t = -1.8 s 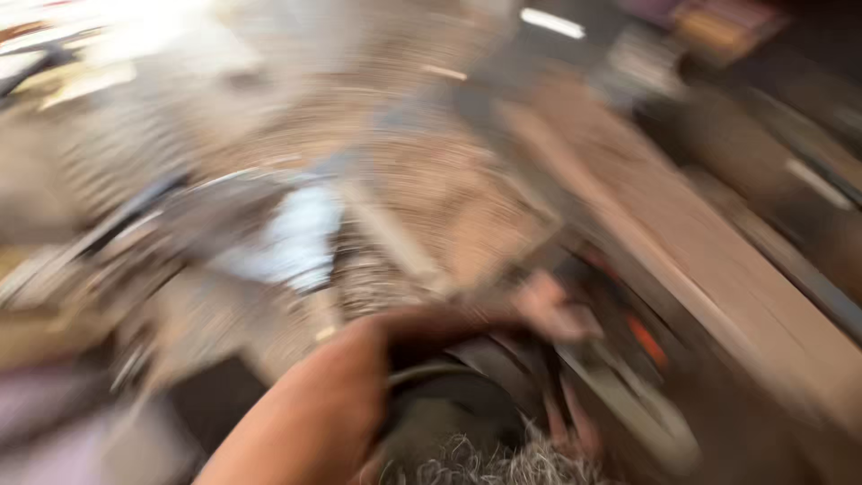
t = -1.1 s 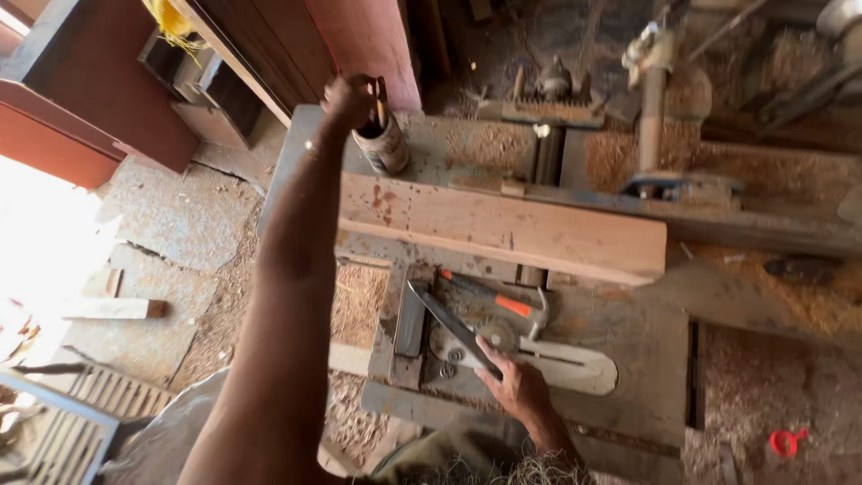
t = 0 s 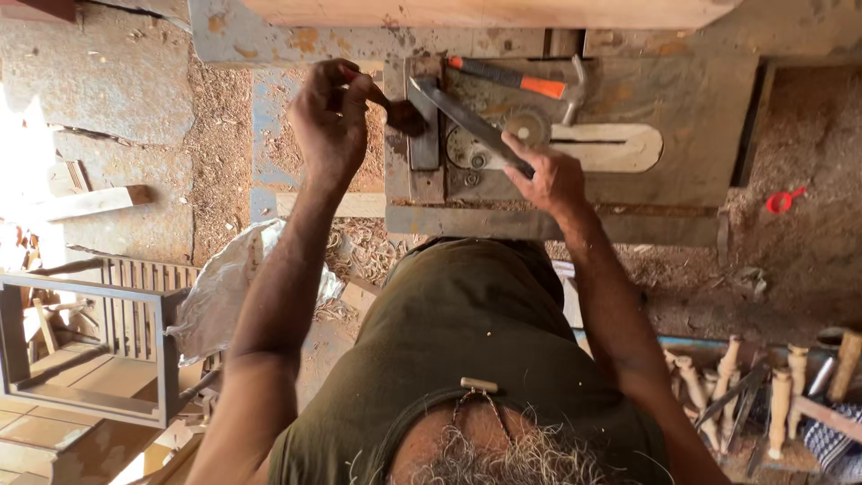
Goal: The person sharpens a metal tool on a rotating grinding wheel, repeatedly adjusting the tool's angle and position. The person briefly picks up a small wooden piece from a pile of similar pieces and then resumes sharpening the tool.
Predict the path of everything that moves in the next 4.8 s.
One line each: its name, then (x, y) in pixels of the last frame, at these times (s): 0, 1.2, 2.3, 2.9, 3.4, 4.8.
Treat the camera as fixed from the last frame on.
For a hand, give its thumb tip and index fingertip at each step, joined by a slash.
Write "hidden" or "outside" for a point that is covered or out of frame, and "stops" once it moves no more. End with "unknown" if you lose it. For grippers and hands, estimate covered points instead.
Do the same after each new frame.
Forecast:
long flat steel chisel: (477, 128) (483, 127) (488, 132) (508, 213) (507, 206) (531, 195)
small wooden-handled brush: (391, 108) (394, 79) hidden hidden hidden hidden
left hand: (361, 78)/(357, 79) (341, 31)/(346, 34) (428, 18)/(418, 8) (504, 151)/(497, 139) (493, 137)/(493, 116) (523, 150)/(514, 132)
right hand: (503, 171)/(506, 130) (508, 172)/(514, 134) (516, 177)/(520, 139) (531, 228)/(537, 199) (535, 219)/(538, 188) (549, 216)/(553, 187)

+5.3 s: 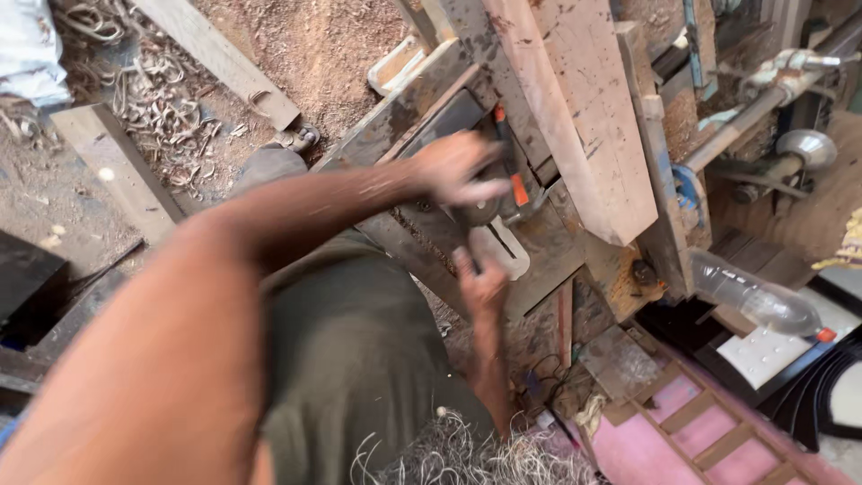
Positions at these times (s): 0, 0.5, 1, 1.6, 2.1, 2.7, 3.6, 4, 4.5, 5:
long flat steel chisel: (463, 226) (455, 223) (484, 212) (477, 234) (476, 222) (482, 214) (483, 211) (438, 254) (441, 264) (439, 266)
left hand: (502, 192)/(487, 170) (507, 183)/(491, 161) (529, 197)/(503, 169) (526, 213)/(509, 190) (523, 199)/(503, 180) (529, 185)/(498, 166) (535, 194)/(508, 176) (496, 226)/(476, 211) (492, 221)/(476, 201) (490, 224)/(467, 205)
right hand: (455, 251)/(473, 233) (447, 251)/(466, 232) (474, 241)/(476, 225) (472, 269)/(494, 238) (474, 265)/(492, 235) (477, 259)/(496, 232) (478, 244)/(485, 219) (449, 281)/(450, 266) (461, 272)/(471, 249) (444, 284)/(459, 259)

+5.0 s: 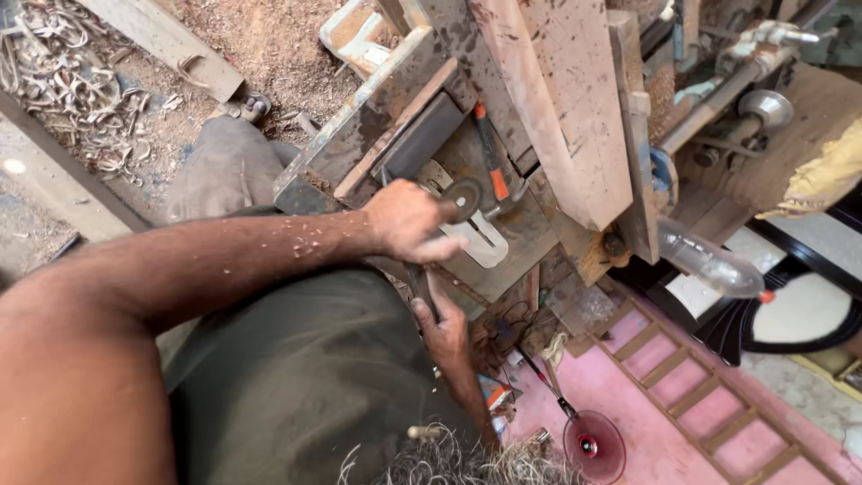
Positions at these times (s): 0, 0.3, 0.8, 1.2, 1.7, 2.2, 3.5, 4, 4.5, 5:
long flat steel chisel: (416, 273) (466, 215) (469, 203) (459, 202) (454, 201) (449, 195) (465, 242) (434, 267) (437, 252) (457, 224)
left hand: (468, 234)/(442, 207) (525, 181)/(491, 156) (533, 170)/(507, 137) (519, 159)/(490, 140) (520, 166)/(487, 150) (522, 149)/(495, 142) (483, 175)/(481, 195) (462, 259)/(432, 236) (478, 230)/(465, 212) (507, 183)/(492, 169)
right hand: (423, 291)/(436, 260) (455, 252)/(459, 225) (462, 240)/(467, 215) (457, 236)/(474, 207) (444, 234)/(461, 217) (436, 228)/(456, 209) (479, 305)/(483, 282) (423, 289)/(447, 258) (432, 296)/(453, 268) (453, 272)/(469, 245)

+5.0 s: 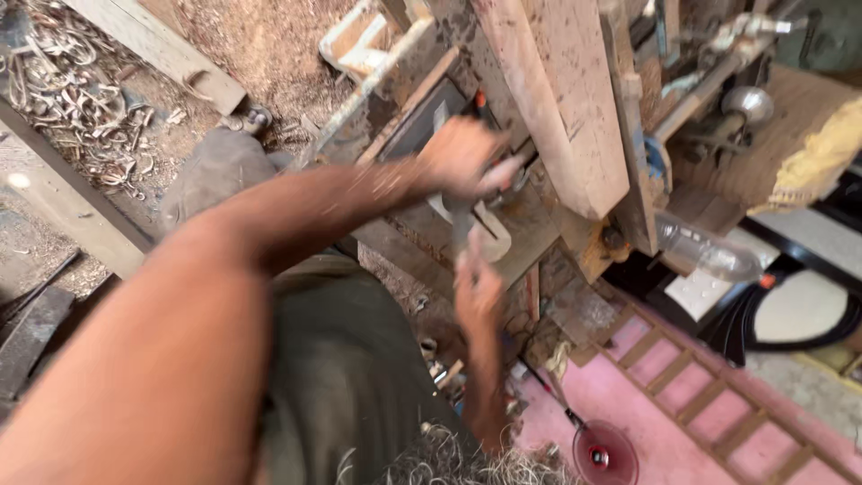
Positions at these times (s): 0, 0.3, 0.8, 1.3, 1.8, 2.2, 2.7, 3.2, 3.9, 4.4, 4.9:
long flat steel chisel: (459, 216) (459, 213) (467, 229) (484, 178) (481, 176) (460, 202) (466, 197) (472, 179) (456, 203) (463, 206) (429, 255)
left hand: (507, 172)/(492, 161) (514, 177)/(479, 158) (505, 194)/(472, 176) (545, 130)/(498, 129) (541, 136)/(503, 128) (510, 174)/(487, 145) (522, 162)/(491, 143) (542, 145)/(499, 131) (502, 195)/(463, 165) (525, 192)/(484, 158) (478, 219)/(440, 198)
right hand: (458, 262)/(472, 237) (457, 254)/(469, 228) (472, 264)/(478, 239) (487, 230)/(499, 204) (482, 229)/(494, 205) (463, 253)/(473, 226) (467, 248)/(475, 223) (469, 235)/(482, 209) (443, 238)/(464, 207) (462, 262)/(470, 231) (442, 302)/(446, 284)

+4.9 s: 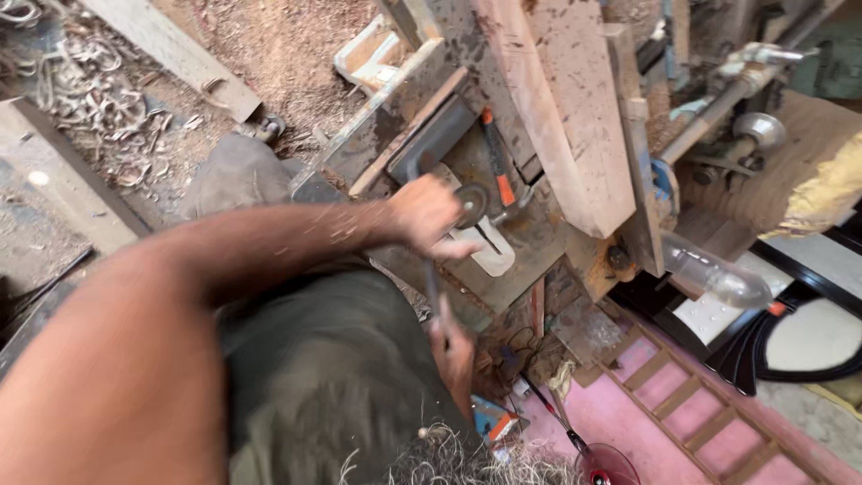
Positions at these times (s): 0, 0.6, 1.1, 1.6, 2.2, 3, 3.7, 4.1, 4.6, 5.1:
long flat steel chisel: (430, 269) (464, 229) (461, 219) (466, 218) (453, 228) (432, 246) (432, 241) (451, 222) (454, 216) (458, 216)
left hand: (479, 237)/(443, 214) (522, 195)/(476, 173) (522, 189)/(476, 171) (530, 197)/(483, 175) (519, 204)/(476, 188) (504, 219)/(464, 196) (503, 214)/(472, 192) (526, 186)/(491, 163) (528, 171)/(502, 149) (534, 177)/(496, 153)
right hand: (441, 317)/(447, 299) (461, 281)/(470, 264) (456, 280)/(468, 259) (455, 279)/(464, 262) (447, 292)/(459, 271) (424, 299)/(426, 296) (426, 304)/(439, 283) (442, 284)/(449, 271) (448, 276)/(455, 259) (453, 273)/(458, 259)

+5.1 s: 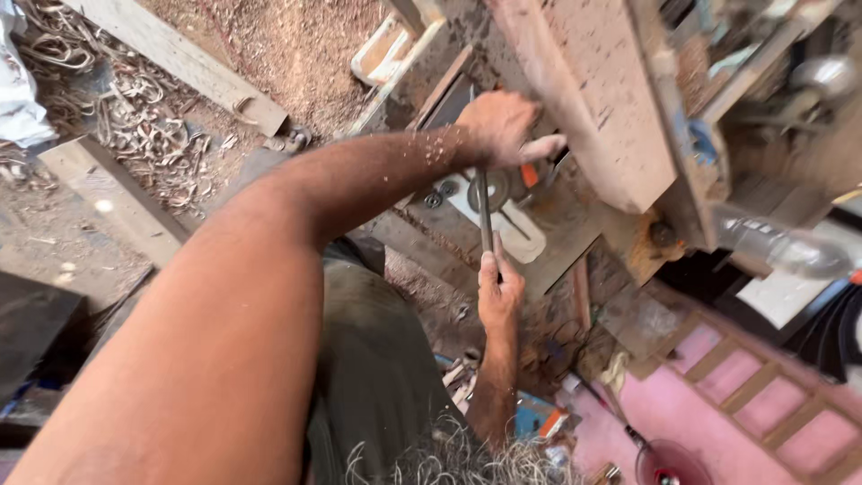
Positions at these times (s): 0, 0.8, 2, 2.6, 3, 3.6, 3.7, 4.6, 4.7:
long flat steel chisel: (482, 199) (470, 198) (426, 231) (423, 249) (441, 221) (425, 244) (441, 212) (425, 234) (435, 221)
left hand: (557, 149)/(516, 130) (539, 150)/(516, 140) (494, 182)/(480, 165) (489, 197)/(475, 183) (514, 169)/(489, 153) (488, 186)/(478, 168) (517, 156)/(502, 147) (482, 195)/(472, 186) (503, 169)/(487, 162)
right hand: (482, 258)/(487, 245) (460, 237)/(481, 213) (422, 252)/(444, 230) (415, 271)/(439, 247) (440, 255)/(464, 230) (421, 262)/(443, 239) (437, 244)/(458, 224) (416, 266)/(437, 243) (424, 252)/(445, 230)

